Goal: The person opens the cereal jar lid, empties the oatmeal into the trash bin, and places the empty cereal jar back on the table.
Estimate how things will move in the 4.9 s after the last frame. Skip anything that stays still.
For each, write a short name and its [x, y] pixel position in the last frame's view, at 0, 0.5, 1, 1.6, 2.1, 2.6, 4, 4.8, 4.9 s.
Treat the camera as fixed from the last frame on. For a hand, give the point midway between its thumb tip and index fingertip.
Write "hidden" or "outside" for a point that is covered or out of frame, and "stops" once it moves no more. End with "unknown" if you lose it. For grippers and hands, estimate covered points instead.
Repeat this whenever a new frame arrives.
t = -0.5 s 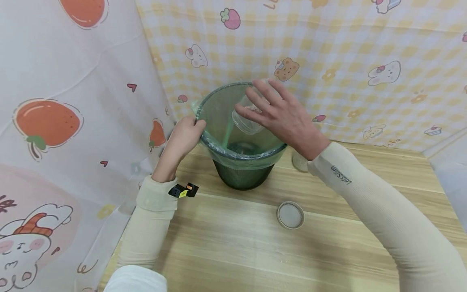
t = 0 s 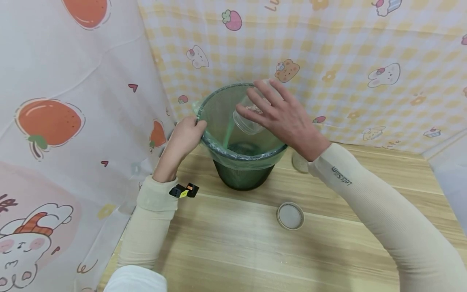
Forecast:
clear plastic cereal jar: [252, 114] [253, 114] [253, 114] [253, 115] [252, 115] [252, 114] [249, 118] [249, 113] [248, 103]
right hand: [251, 104] [252, 105] [252, 107] [252, 109] [251, 109] [251, 111] [248, 118] [248, 102] [248, 92]

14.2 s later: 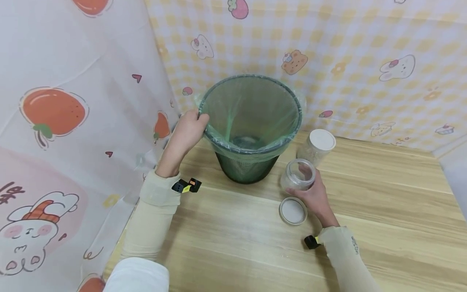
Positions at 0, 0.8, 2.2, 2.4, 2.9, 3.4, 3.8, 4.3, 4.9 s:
round silver jar lid: [293, 211] [293, 211] [293, 211] [293, 211] [293, 211] [293, 211] [293, 211] [293, 211] [282, 214]
clear jar of oatmeal: [314, 150] [314, 150] [314, 150] [314, 150] [314, 150] [317, 153] [332, 171] [334, 196] [312, 212]
white screw-top jar lid: [323, 140] [323, 140] [323, 140] [323, 140] [323, 140] [326, 143] [345, 160] [348, 185] [324, 204]
left hand: [198, 119] [198, 119] [201, 120] [201, 126] [222, 173] [230, 195] [238, 202] [242, 210] [267, 216]
right hand: [295, 178] [294, 178] [316, 172] [329, 158] [326, 135] [324, 138] [340, 156] [343, 182] [318, 201]

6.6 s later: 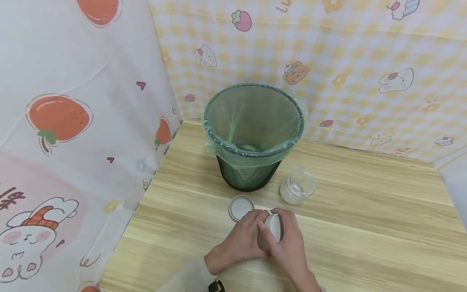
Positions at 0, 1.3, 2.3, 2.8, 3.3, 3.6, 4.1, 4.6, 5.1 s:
right hand: [264, 220] [259, 227] [266, 232] [269, 218] [265, 231] [268, 221] [269, 223] [271, 225] [271, 219]

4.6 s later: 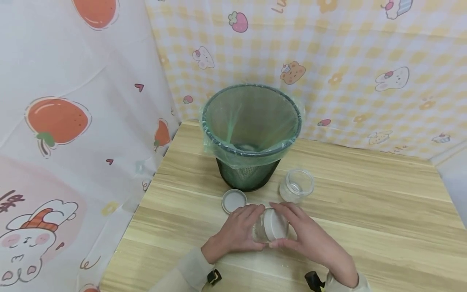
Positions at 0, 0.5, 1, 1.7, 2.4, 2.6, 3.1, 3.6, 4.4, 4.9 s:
right hand: [270, 224] [270, 218] [268, 220] [265, 228] [267, 211] [269, 215] [269, 222] [265, 213] [268, 223] [267, 215]

